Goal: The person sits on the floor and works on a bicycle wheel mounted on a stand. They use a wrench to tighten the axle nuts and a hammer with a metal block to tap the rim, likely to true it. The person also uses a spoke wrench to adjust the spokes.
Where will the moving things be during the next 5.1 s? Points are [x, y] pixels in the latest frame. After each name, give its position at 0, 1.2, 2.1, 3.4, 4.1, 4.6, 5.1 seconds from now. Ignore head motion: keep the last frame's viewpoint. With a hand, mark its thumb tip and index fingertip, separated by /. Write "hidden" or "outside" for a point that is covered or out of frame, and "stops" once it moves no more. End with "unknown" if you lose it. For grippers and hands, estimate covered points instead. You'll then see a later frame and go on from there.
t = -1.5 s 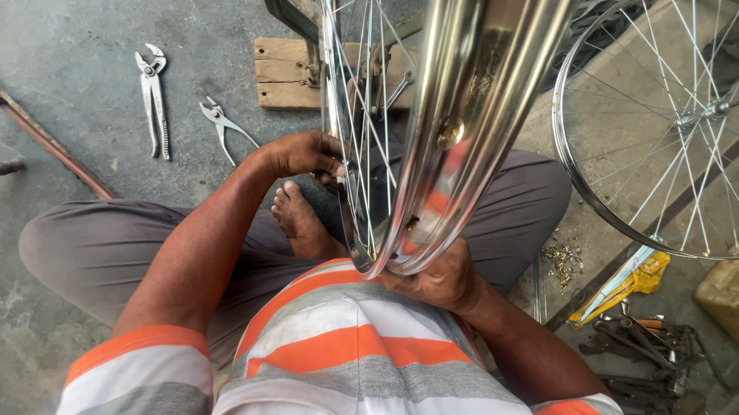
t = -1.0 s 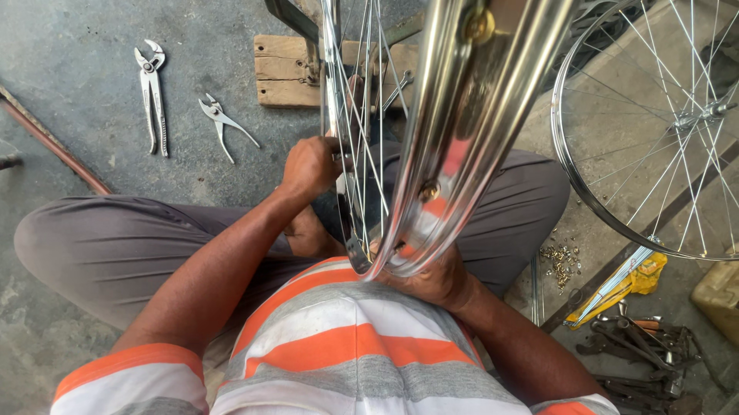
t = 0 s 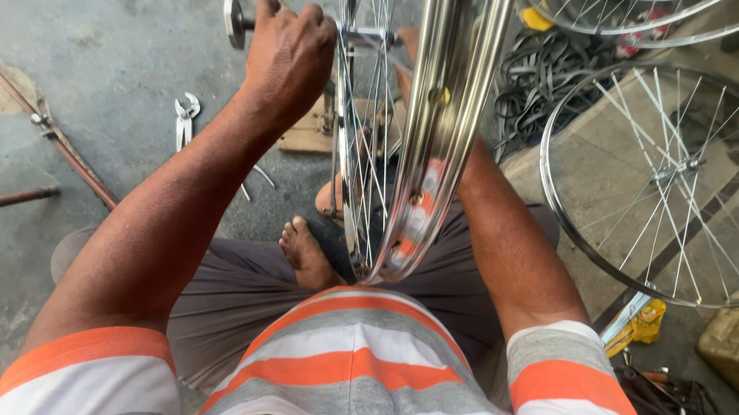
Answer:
chrome spoked bicycle wheel: [404, 115] [368, 37] [418, 159] stops
left hand: [312, 34]/[317, 33] [321, 50]/[315, 44] [319, 48]/[321, 40] [330, 39]/[324, 25] [344, 254]/[346, 249] [320, 206]/[314, 213] [326, 209]/[322, 215]
right hand: [398, 56]/[403, 45] outside [388, 190]/[383, 179] [389, 180]/[376, 182] [368, 234]/[364, 230] [378, 221]/[372, 217] [382, 219]/[376, 215]

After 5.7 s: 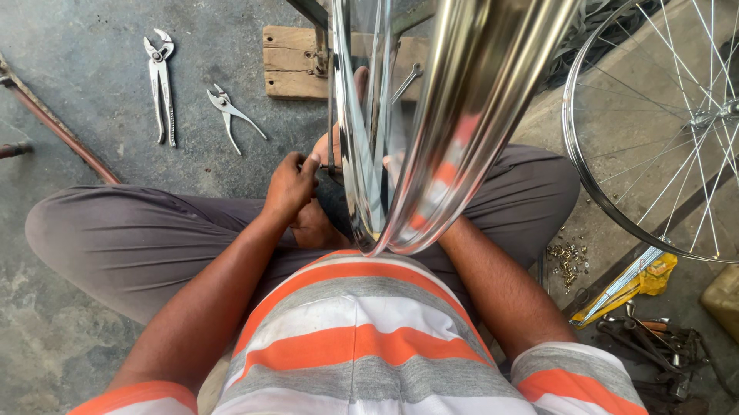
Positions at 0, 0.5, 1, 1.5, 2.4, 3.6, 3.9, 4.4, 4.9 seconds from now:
chrome spoked bicycle wheel: [427, 110] [427, 110] [427, 110] [433, 112] [439, 112] [443, 116] [443, 108] [332, 104] [338, 111]
left hand: [315, 159]/[309, 167] [324, 158]/[321, 166] [330, 200]/[329, 183] [343, 229]/[348, 209] [346, 229]/[349, 207] [349, 236]/[352, 217] [349, 237]/[352, 216] [342, 223]/[344, 189] [342, 220]/[339, 179]
right hand: [384, 170]/[378, 163] [384, 172]/[378, 164] [383, 169]/[379, 160] [428, 77]/[430, 56] [431, 2]/outside [435, 7]/outside [410, 25]/[419, 2] [416, 96]/[411, 89] [356, 152]/[353, 141]

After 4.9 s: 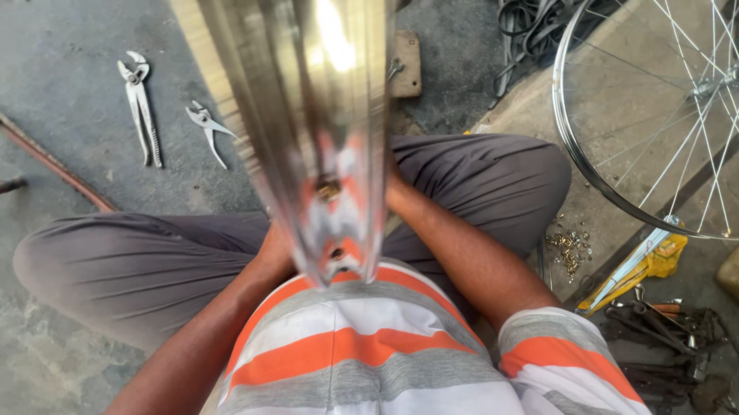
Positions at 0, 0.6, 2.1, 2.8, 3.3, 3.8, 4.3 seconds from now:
chrome spoked bicycle wheel: [306, 121] [387, 114] [303, 121] [270, 118] [257, 92] [357, 90] [371, 102]
steel channel block: hidden hidden [511, 368] [511, 368] [496, 368] [524, 359] [520, 288]
left hand: [329, 226]/[323, 185] [330, 226]/[322, 179] [332, 206]/[329, 169] [331, 227]/[323, 183] [298, 215]/[300, 193] [326, 222]/[325, 182] [322, 225]/[323, 183]
right hand: [338, 156]/[335, 145] [377, 116]/[382, 106] [661, 304]/[661, 315] [576, 310]/[567, 300] [508, 357]/[543, 367] [515, 344]/[558, 365] [492, 311]/[535, 290]

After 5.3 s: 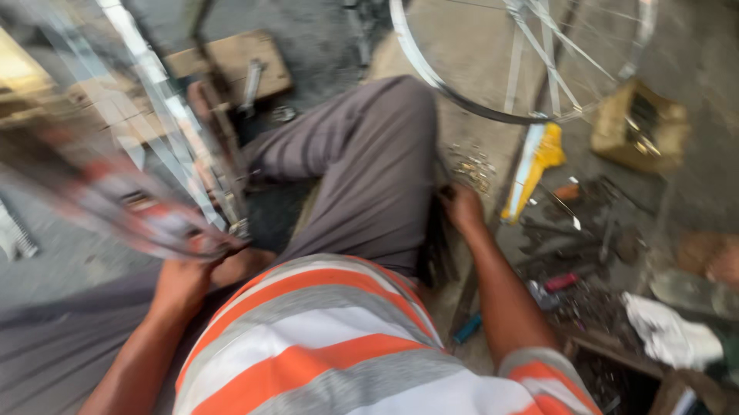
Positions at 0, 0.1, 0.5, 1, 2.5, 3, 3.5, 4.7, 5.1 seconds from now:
chrome spoked bicycle wheel: [104, 138] [123, 136] [140, 144] [125, 132] [234, 90] [262, 83] [251, 83] [206, 47] outside
metal-handled hammer: hidden hidden hidden hidden [409, 149] [410, 154] [409, 157] [406, 147] [379, 144]
steel channel block: [436, 242] [436, 242] [427, 247] [437, 226] [434, 248] stops
left hand: [220, 232]/[229, 234] [222, 243]/[218, 226] [220, 249]/[208, 218] [211, 260]/[226, 247] [250, 247]/[232, 228] [245, 235]/[233, 216] [249, 246]/[232, 224] [253, 236]/[228, 204] [245, 287]/[229, 245]
right hand: [439, 196]/[443, 188] [438, 192]/[444, 186] [426, 214]/[437, 215] [451, 212]/[458, 210] [394, 152]/[397, 144] [394, 154]/[399, 146] [393, 155]/[398, 146] [392, 155]/[400, 145] [364, 171]/[364, 141]

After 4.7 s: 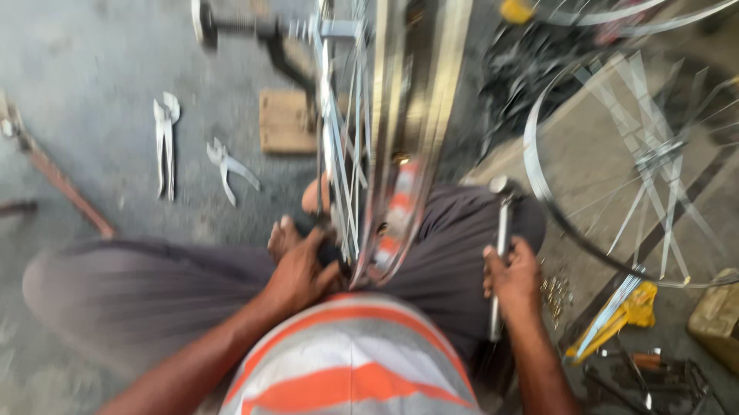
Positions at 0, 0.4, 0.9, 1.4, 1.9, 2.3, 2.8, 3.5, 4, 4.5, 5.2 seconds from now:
chrome spoked bicycle wheel: [387, 115] [367, 51] [358, 51] [369, 64] [371, 81] [372, 84] [373, 87] [373, 87] [373, 87] [364, 57] [372, 94]
metal-handled hammer: [501, 248] [495, 244] [292, 274] [263, 236] [231, 225] [224, 218] [224, 196] [221, 207] [214, 178] [212, 164] [262, 231]
steel channel block: [494, 367] [494, 367] [494, 367] [494, 367] [494, 367] [510, 352] outside [582, 99] [603, 108] hidden [569, 205]
left hand: [338, 267]/[331, 231] [326, 314]/[327, 271] [288, 372]/[319, 224] [298, 225]/[312, 132] [263, 210]/[307, 98] [246, 193]/[291, 67] [228, 142]/[226, 148] [224, 207]/[261, 195] [201, 167]/[241, 156] [224, 143]/[252, 154] [256, 229]/[299, 217]
right hand: [486, 249]/[495, 243] [472, 262]/[481, 235] [323, 335]/[331, 283] [552, 246]/[564, 255] [507, 313]/[515, 319] [490, 318]/[516, 295] [617, 327]/[686, 289] [544, 103]/outside [559, 97]/outside outside [528, 134]/[491, 48]

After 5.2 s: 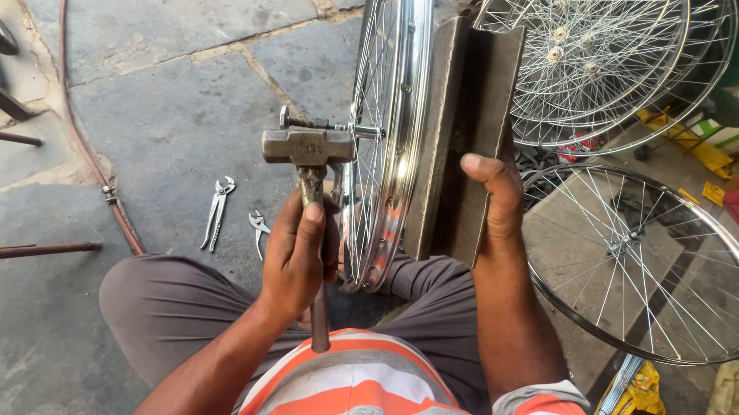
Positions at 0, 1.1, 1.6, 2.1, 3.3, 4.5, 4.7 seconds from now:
chrome spoked bicycle wheel: [387, 144] [388, 127] [395, 128] [395, 128] [395, 128] [388, 152] [378, 152]
metal-handled hammer: [313, 213] [309, 192] [328, 186] [266, 153] [322, 180] [332, 189] [301, 240]
steel channel block: [464, 144] [546, 159] [471, 133] [471, 125] [470, 126] [499, 177] [473, 189]
left hand: [313, 206]/[336, 212] [311, 177]/[325, 192] [334, 171]/[349, 183] [263, 126]/[287, 143] [328, 163]/[342, 175] [375, 216]/[350, 201] [326, 248]/[315, 251]
right hand: [474, 163]/[453, 126] [557, 167]/[545, 132] [480, 139]/[458, 112] [482, 140]/[483, 88] [481, 138]/[461, 107] [502, 182]/[533, 147] [457, 192]/[492, 163]

